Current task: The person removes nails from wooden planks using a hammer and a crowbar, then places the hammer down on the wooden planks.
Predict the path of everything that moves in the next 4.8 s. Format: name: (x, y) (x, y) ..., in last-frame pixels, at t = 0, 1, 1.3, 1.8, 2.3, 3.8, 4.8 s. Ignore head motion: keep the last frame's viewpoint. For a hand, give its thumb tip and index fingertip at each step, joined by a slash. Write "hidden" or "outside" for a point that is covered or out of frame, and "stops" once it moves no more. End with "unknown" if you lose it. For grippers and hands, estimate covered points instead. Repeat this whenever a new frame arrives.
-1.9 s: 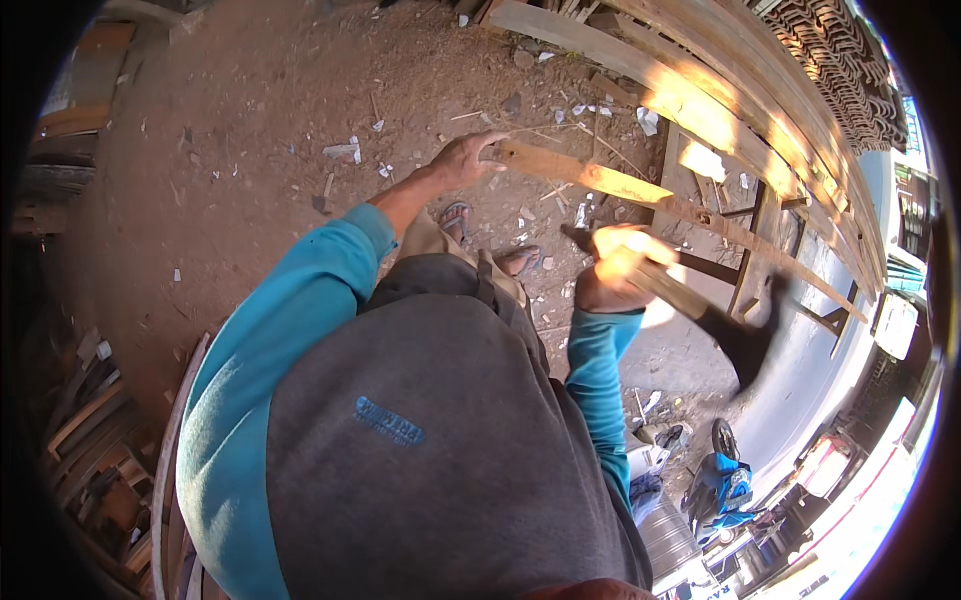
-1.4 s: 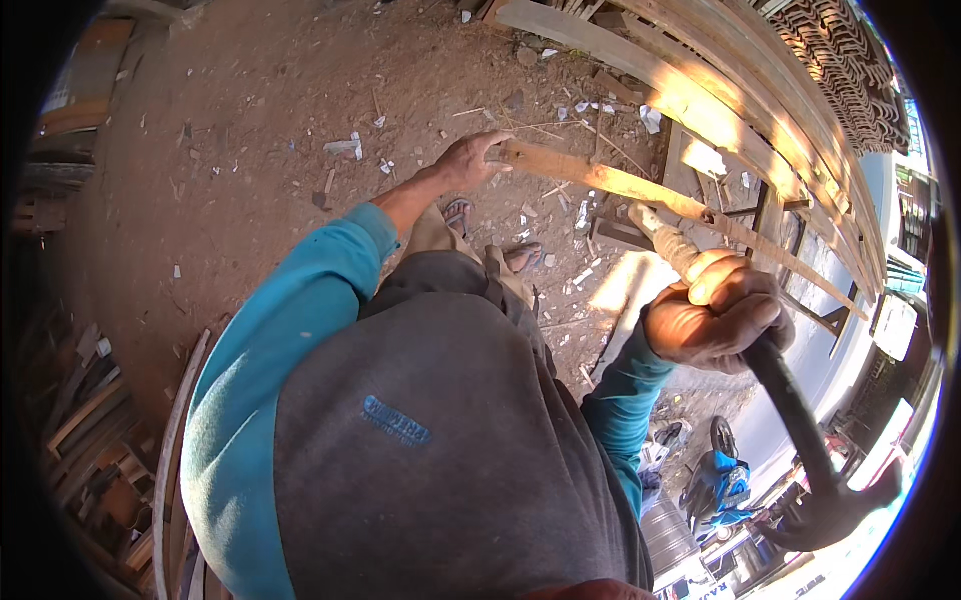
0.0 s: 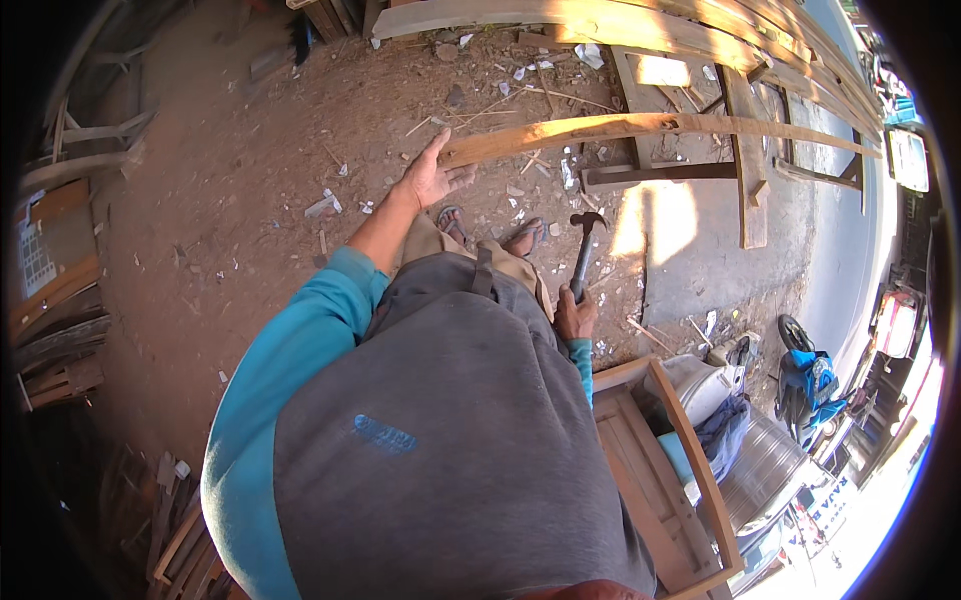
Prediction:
claw hammer: (581, 262) (573, 268) (573, 270) (598, 261) (629, 251) (766, 319) (795, 257)
long thin wooden plank: (668, 123) (673, 150) (670, 150) (671, 142) (709, 144) (653, 113) (653, 113)
small wooden block: (760, 192) (760, 192) (760, 192) (760, 192) (760, 192) (743, 185) (654, 203)
left hand: (448, 134)/(462, 148) (479, 192)/(478, 184) (476, 192)/(462, 170) (468, 179)/(458, 148) (456, 176)/(433, 150) (731, 195)/(737, 161) (659, 219)/(633, 204)
right hand: (564, 286)/(565, 299) (557, 295)/(559, 306) (560, 299)/(563, 309) (607, 277)/(598, 256) (613, 266)/(627, 252) (778, 320)/(767, 318) (820, 232)/(806, 234)

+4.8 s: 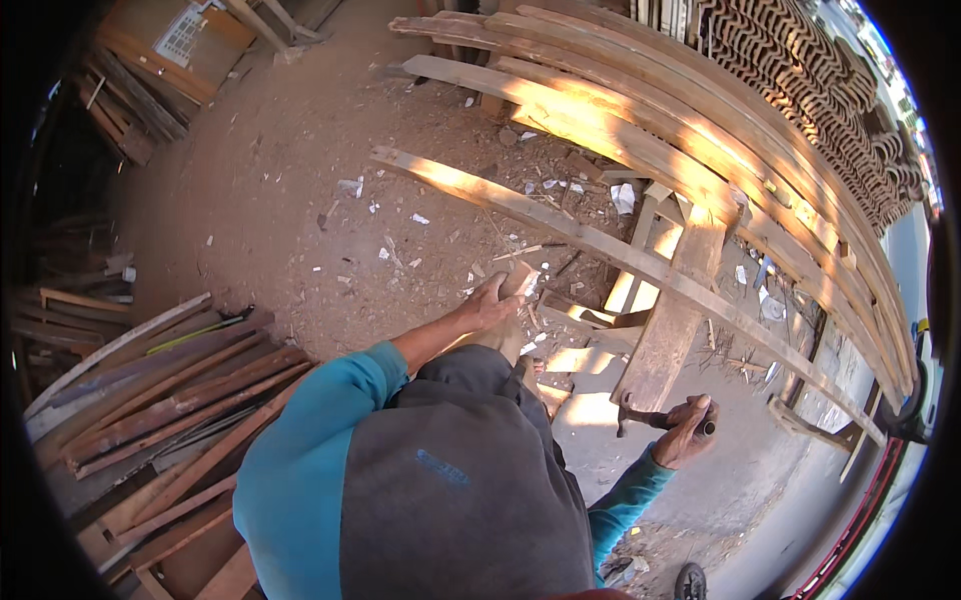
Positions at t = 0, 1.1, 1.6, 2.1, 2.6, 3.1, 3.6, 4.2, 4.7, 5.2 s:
claw hammer: (656, 420) (319, 98) (351, 124) (354, 127) (308, 109) (311, 96) (319, 100) (358, 114) (408, 119) (486, 165)
small wooden block: (518, 280) (403, 167) (407, 165) (405, 165) (413, 161) (427, 161) (421, 160) (417, 160) (419, 168) (431, 184)
left hand: (518, 302)/(508, 280) (419, 183)/(403, 173) (419, 184)/(406, 172) (419, 183)/(402, 170) (420, 179)/(411, 170) (434, 189)/(417, 170) (427, 184)/(411, 169) (427, 190)/(417, 172) (430, 195)/(423, 175) (429, 192)/(441, 210)
right hand: (711, 401)/(692, 402) (284, 78)/(311, 81) (297, 109)/(310, 102) (296, 106)/(313, 101) (274, 79)/(288, 84) (295, 65)/(308, 68) (315, 69)/(326, 74) (375, 72)/(391, 87) (460, 63)/(459, 91) (586, 170)/(560, 180)

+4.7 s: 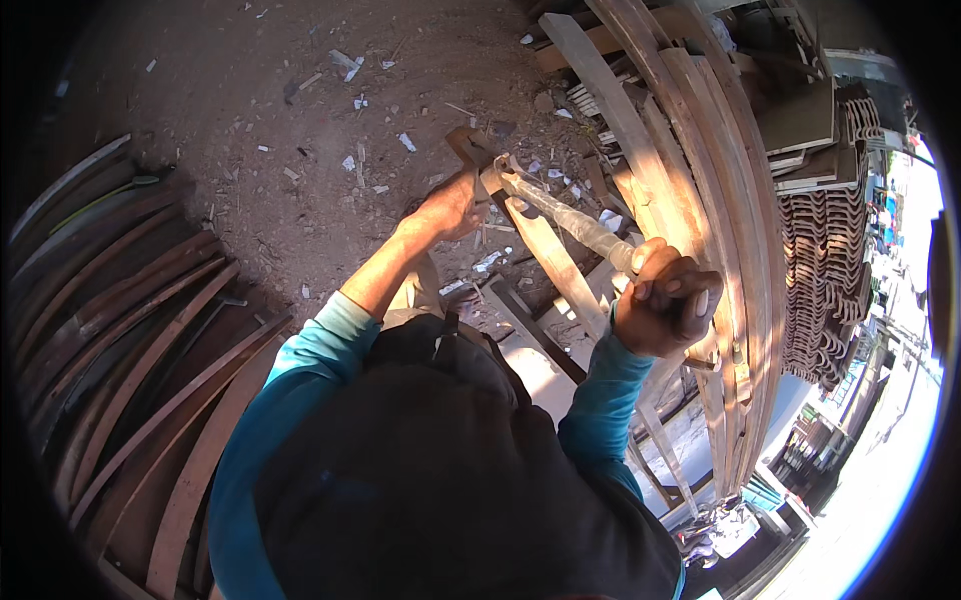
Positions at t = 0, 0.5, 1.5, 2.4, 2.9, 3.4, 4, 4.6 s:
claw hammer: (578, 225) (616, 351) (486, 516) (616, 501) (611, 511) (599, 514) (592, 505) (557, 545)
small wooden block: (490, 180) (494, 231) (582, 475) (575, 377) (551, 382) (566, 396) (574, 399) (570, 451)
left hand: (478, 209)/(479, 173) (491, 230)/(487, 246) (565, 490)/(573, 459) (571, 396)/(566, 371) (550, 399)/(543, 373) (563, 407)/(566, 385) (568, 412)/(570, 392) (564, 461)/(569, 444)
right hand: (708, 291)/(673, 295) (680, 442)/(661, 432) (506, 528)/(489, 527) (626, 514)/(610, 509) (613, 512)/(615, 506) (596, 521)/(598, 506) (590, 514)/(590, 511) (564, 551)/(555, 549)

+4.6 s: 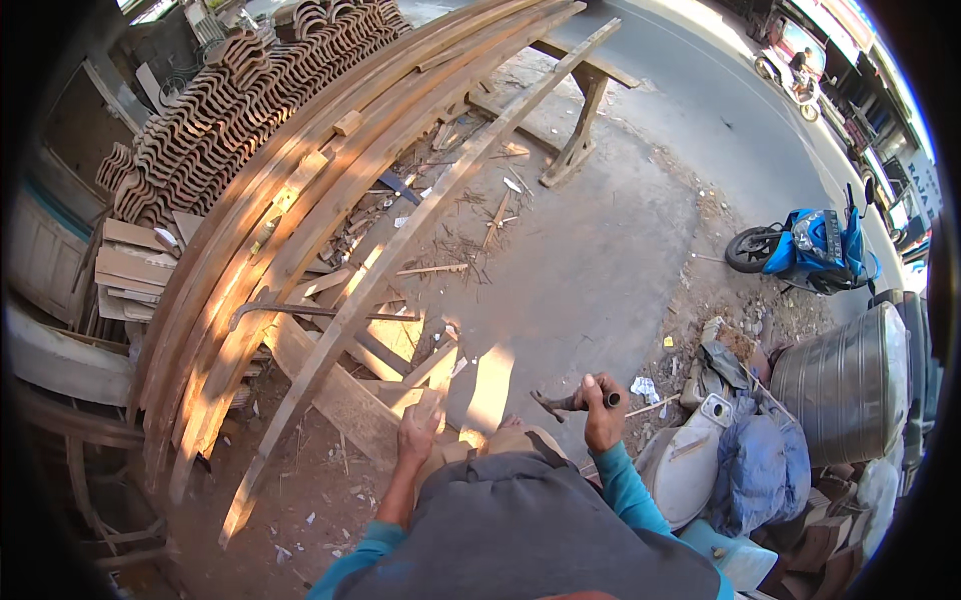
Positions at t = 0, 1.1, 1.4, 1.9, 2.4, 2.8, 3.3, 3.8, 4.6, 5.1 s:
claw hammer: (571, 403) (652, 217) (645, 199) (648, 127) (620, 119) (601, 113) (587, 79) (570, 15) (560, 21) (559, 23)
small wooden block: (428, 405) (536, 186) (555, 158) (555, 139) (543, 123) (521, 144) (498, 169) (540, 137) (525, 115) (520, 113)
left hand: (438, 414)/(423, 406) (542, 192)/(530, 179) (557, 154)/(552, 159) (546, 127)/(551, 140) (531, 116)/(536, 122) (510, 138)/(516, 143) (480, 163)/(492, 170) (540, 133)/(536, 142) (537, 111)/(522, 124) (529, 105)/(524, 121)
right hand: (592, 375)/(589, 394) (655, 202)/(657, 223) (647, 179)/(650, 197) (643, 111)/(652, 124) (617, 103)/(627, 116) (594, 101)/(607, 112) (581, 68)/(591, 79) (581, 6)/(584, 21) (564, 6)/(569, 16) (554, 16)/(557, 23)

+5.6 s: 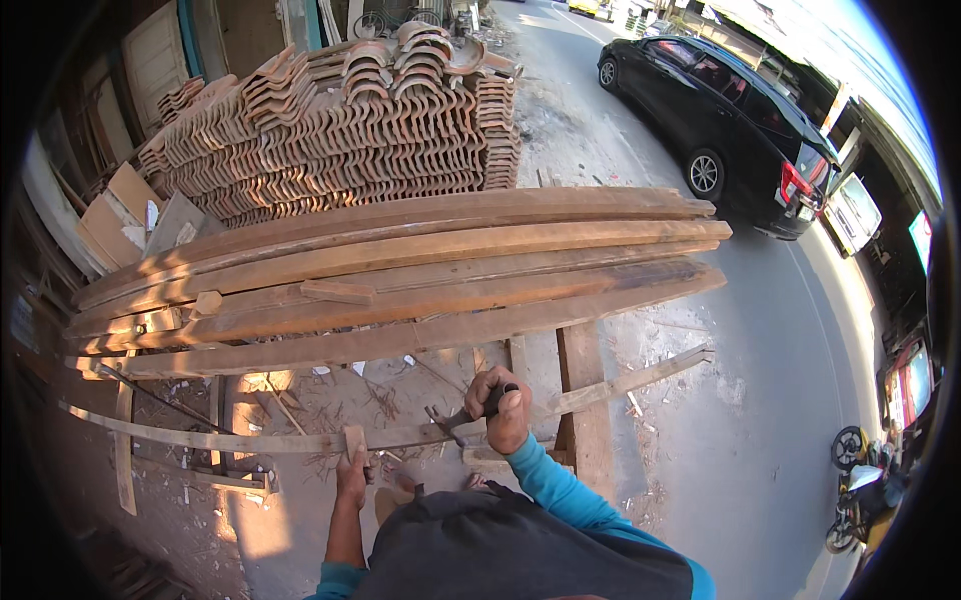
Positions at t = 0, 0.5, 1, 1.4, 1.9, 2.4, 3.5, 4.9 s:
claw hammer: (463, 417) (475, 425) (500, 434) (480, 435) (480, 412) (472, 405) (512, 398) (268, 445)
right hand: (518, 398)/(483, 399) (513, 428)/(480, 416) (516, 454)/(484, 435) (486, 458)/(466, 437) (485, 425)/(461, 413) (478, 420)/(456, 411) (516, 407)/(489, 404) (200, 418)/(234, 416)

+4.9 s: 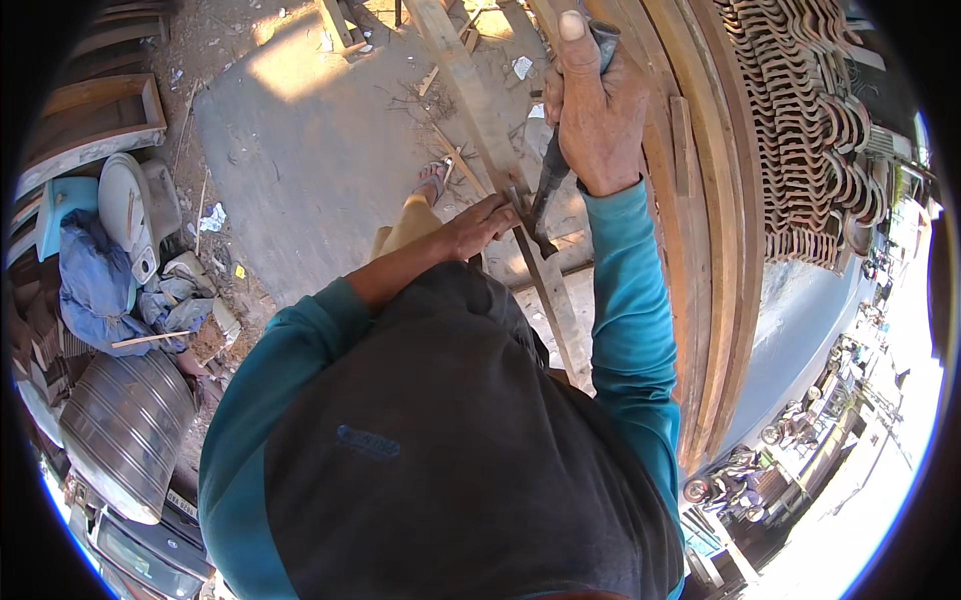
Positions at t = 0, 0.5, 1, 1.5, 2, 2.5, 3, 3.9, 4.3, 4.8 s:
claw hammer: (554, 168) (528, 187) (566, 129) (549, 140) (536, 161) (574, 222) (593, 278) (615, 321) (635, 324) (639, 319)
small wooden block: (514, 207) (522, 187) (519, 188) (517, 189) (514, 190) (506, 196) (507, 187) (508, 197) (514, 192) (508, 203)
left hand: (515, 209)/(518, 212) (523, 193)/(521, 201) (535, 179)/(532, 164) (527, 205)/(521, 173) (527, 217)/(523, 188) (512, 214)/(496, 191) (513, 207)/(501, 178) (508, 213)/(493, 189) (504, 208)/(493, 181) (501, 225)/(491, 193)
right hand: (562, 28)/(562, 76) (603, 51)/(581, 96) (579, 34)/(597, 5) (559, 0)/(561, 9) (584, 16)/(573, 64) (605, 124)/(608, 167) (649, 244)/(643, 257) (653, 333)/(648, 340) (675, 351)/(652, 350) (709, 355)/(679, 354)

